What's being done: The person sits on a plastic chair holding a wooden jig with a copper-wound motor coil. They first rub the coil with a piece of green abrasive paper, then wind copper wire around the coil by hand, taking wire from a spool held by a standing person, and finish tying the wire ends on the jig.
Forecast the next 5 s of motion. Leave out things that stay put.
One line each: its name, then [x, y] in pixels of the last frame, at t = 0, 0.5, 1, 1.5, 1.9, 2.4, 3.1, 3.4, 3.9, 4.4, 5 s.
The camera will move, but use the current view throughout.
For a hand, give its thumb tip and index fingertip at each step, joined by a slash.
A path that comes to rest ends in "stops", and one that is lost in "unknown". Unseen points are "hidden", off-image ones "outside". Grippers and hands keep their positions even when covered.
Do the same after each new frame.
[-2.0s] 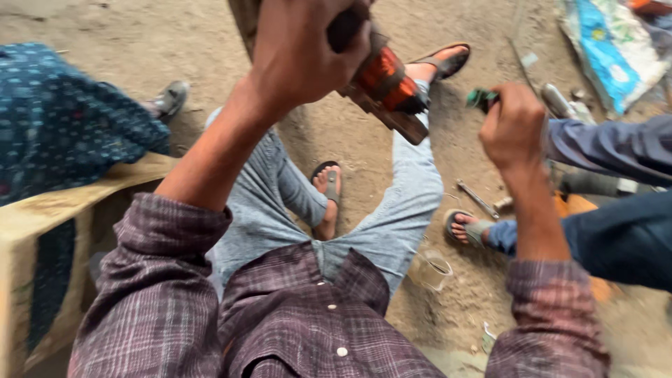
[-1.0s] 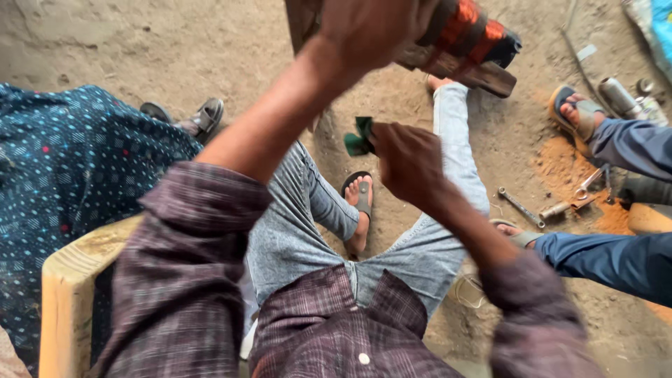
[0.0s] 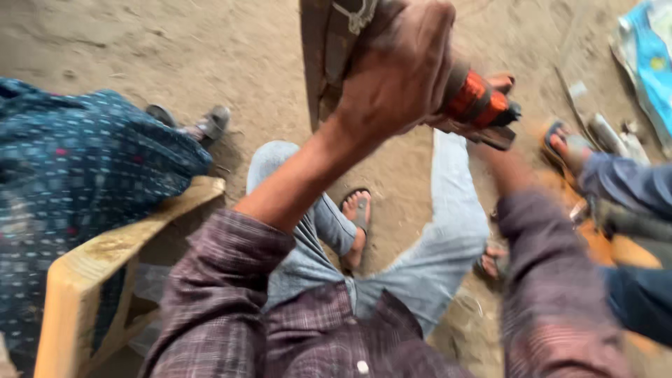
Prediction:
wooden jig with copper coil: [420, 73] [382, 45] [359, 46] [385, 32] [382, 49] [372, 38] [420, 55] [398, 15] [397, 12] [390, 30] [370, 57]
green abrasive paper: hidden hidden outside [360, 155] [357, 156] [368, 108] [361, 146] [357, 166] [351, 185] [401, 143] outside
left hand: [447, 44]/[444, 17] [416, 23]/outside [404, 27]/[401, 16] [418, 1]/outside [385, 85]/outside [341, 25]/outside [419, 38]/[428, 14] [412, 2]/outside outside [402, 23]/outside [387, 59]/[400, 12]
right hand: [441, 78]/[424, 70] [423, 74]/[404, 65] [441, 25]/[431, 16] [375, 149]/[373, 143] [371, 153]/[369, 147] [376, 110]/[372, 103] [560, 44]/[554, 33] [379, 167]/[372, 164] [384, 184]/[380, 179] [432, 144]/[432, 136] [486, 1]/outside

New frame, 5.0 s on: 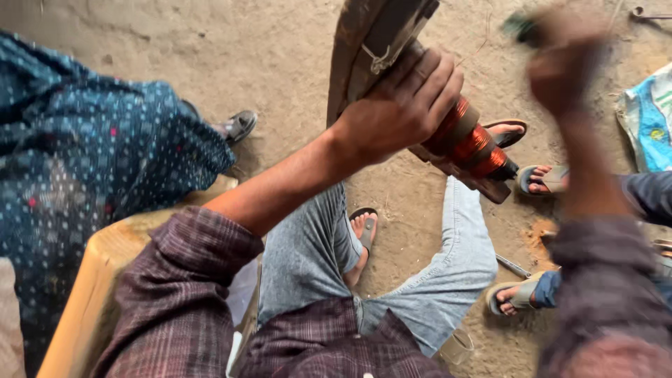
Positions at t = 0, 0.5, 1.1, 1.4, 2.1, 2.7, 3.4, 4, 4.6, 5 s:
wooden jig with copper coil: [415, 100] [409, 98] [393, 57] [400, 77] [390, 49] [389, 56] [391, 58] [405, 71] [400, 75] [394, 87]
green abrasive paper: [522, 29] [501, 36] [371, 180] outside [362, 203] [504, 25] [368, 198] [526, 12] hidden hidden
left hand: [429, 103]/[450, 68] [426, 102]/[448, 66] [420, 56]/[429, 14] [417, 96]/[437, 59] [412, 55]/[425, 13] [406, 61]/[423, 17] [409, 68]/[424, 27] [427, 89]/[448, 48] [417, 104]/[439, 63] [414, 112]/[437, 74]
right hand: [518, 66]/[525, 60] [492, 59]/[502, 53] [382, 184]/[388, 177] [502, 36]/[505, 29] [396, 204]/[393, 199] [524, 61]/[523, 51] [397, 190]/[393, 184] [514, 73]/[510, 65] [422, 135]/[417, 129] [443, 118]/[436, 112]

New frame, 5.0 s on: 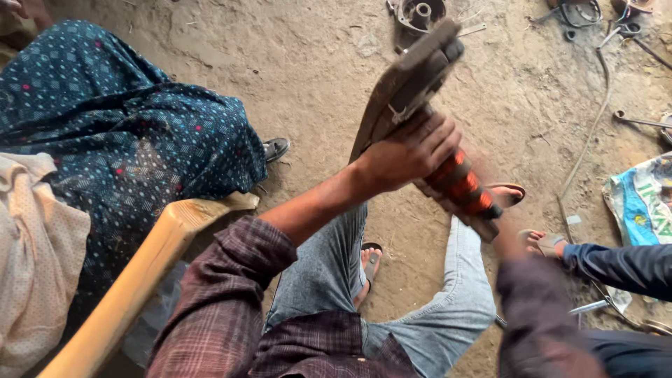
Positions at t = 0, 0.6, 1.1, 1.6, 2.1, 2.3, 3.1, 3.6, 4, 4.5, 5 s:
wooden jig with copper coil: [418, 131] [419, 101] [423, 104] [408, 87] [418, 120] [411, 109] [416, 121] [416, 127] [421, 120] [410, 119] [406, 117]
green abrasive paper: hidden [384, 214] [387, 221] [432, 169] [519, 110] [399, 206] hidden hidden hidden hidden [393, 192]
left hand: [432, 152]/[452, 126] [435, 119]/[455, 90] [429, 132]/[453, 104] [427, 134]/[448, 103] [432, 146]/[455, 119] [426, 136]/[446, 106] [424, 145]/[447, 116] [427, 144]/[448, 117] [429, 149]/[451, 121] [424, 145]/[442, 116] [418, 145]/[437, 120]
right hand: [452, 162]/[447, 157] [403, 211]/[395, 207] [418, 220]/[410, 216] [468, 181]/[458, 176] [529, 140]/[521, 131] [418, 193]/[408, 187] [464, 153]/[455, 145] [438, 171]/[429, 165] [482, 138]/[475, 130] [454, 137]/[451, 133] [409, 178]/[409, 176]

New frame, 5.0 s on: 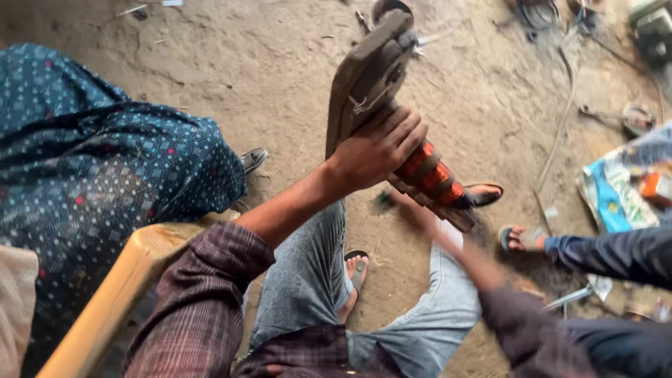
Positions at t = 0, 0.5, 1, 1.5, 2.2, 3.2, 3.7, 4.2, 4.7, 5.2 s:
wooden jig with copper coil: [391, 121] [386, 126] [392, 130] [373, 135] [366, 143] [356, 136] [371, 170] [363, 155] [355, 139] [366, 146]
green abrasive paper: [383, 200] [367, 218] [362, 234] [348, 244] [471, 121] [422, 142] [420, 141] [417, 134] [412, 153] [434, 143]
left hand: [405, 149]/[423, 122] [402, 154]/[420, 125] [406, 156]/[425, 129] [388, 157]/[408, 132] [381, 170]/[401, 146] [370, 167]/[383, 137] [376, 148]/[377, 136] unknown
right hand: [398, 184]/[398, 181] [381, 213]/[378, 212] [385, 233]/[374, 231] [380, 247]/[373, 246] [462, 132]/[460, 124] [426, 153]/[432, 152] [422, 156]/[423, 152] [424, 145]/[421, 138] [416, 161]/[410, 152] [429, 158]/[428, 152]

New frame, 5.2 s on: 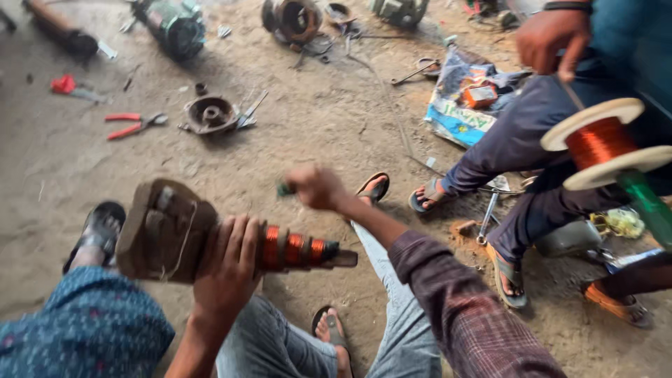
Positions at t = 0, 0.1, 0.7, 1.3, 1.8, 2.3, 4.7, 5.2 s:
wooden jig with copper coil: [220, 239] [216, 235] [261, 205] [262, 223] [230, 206] [211, 219] [294, 210] [286, 211]
green abrasive paper: [285, 189] [286, 199] [297, 322] [303, 164] [299, 198] [292, 244] hidden [273, 261]
left hand: [255, 250]/[252, 217] [253, 245]/[248, 211] [263, 206]/[256, 179] [279, 226]/[276, 196] [265, 217]/[261, 186] [253, 228]/[246, 198] [273, 210]/[276, 198] unknown
right hand: [290, 202]/[287, 199] [293, 239]/[288, 236] [315, 310]/[307, 305] [314, 173]/[303, 170] [324, 195]/[310, 196] [316, 234]/[304, 237] unknown

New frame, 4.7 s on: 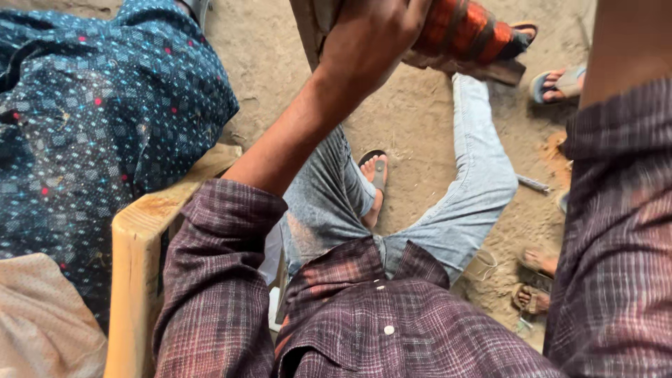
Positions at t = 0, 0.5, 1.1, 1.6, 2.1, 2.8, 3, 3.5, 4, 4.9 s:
wooden jig with copper coil: [425, 29] [414, 26] [401, 23] [402, 22] outside outside outside outside outside outside
green abrasive paper: hidden [387, 96] outside outside outside [360, 95] [368, 99] [357, 105] [366, 114] [373, 109]

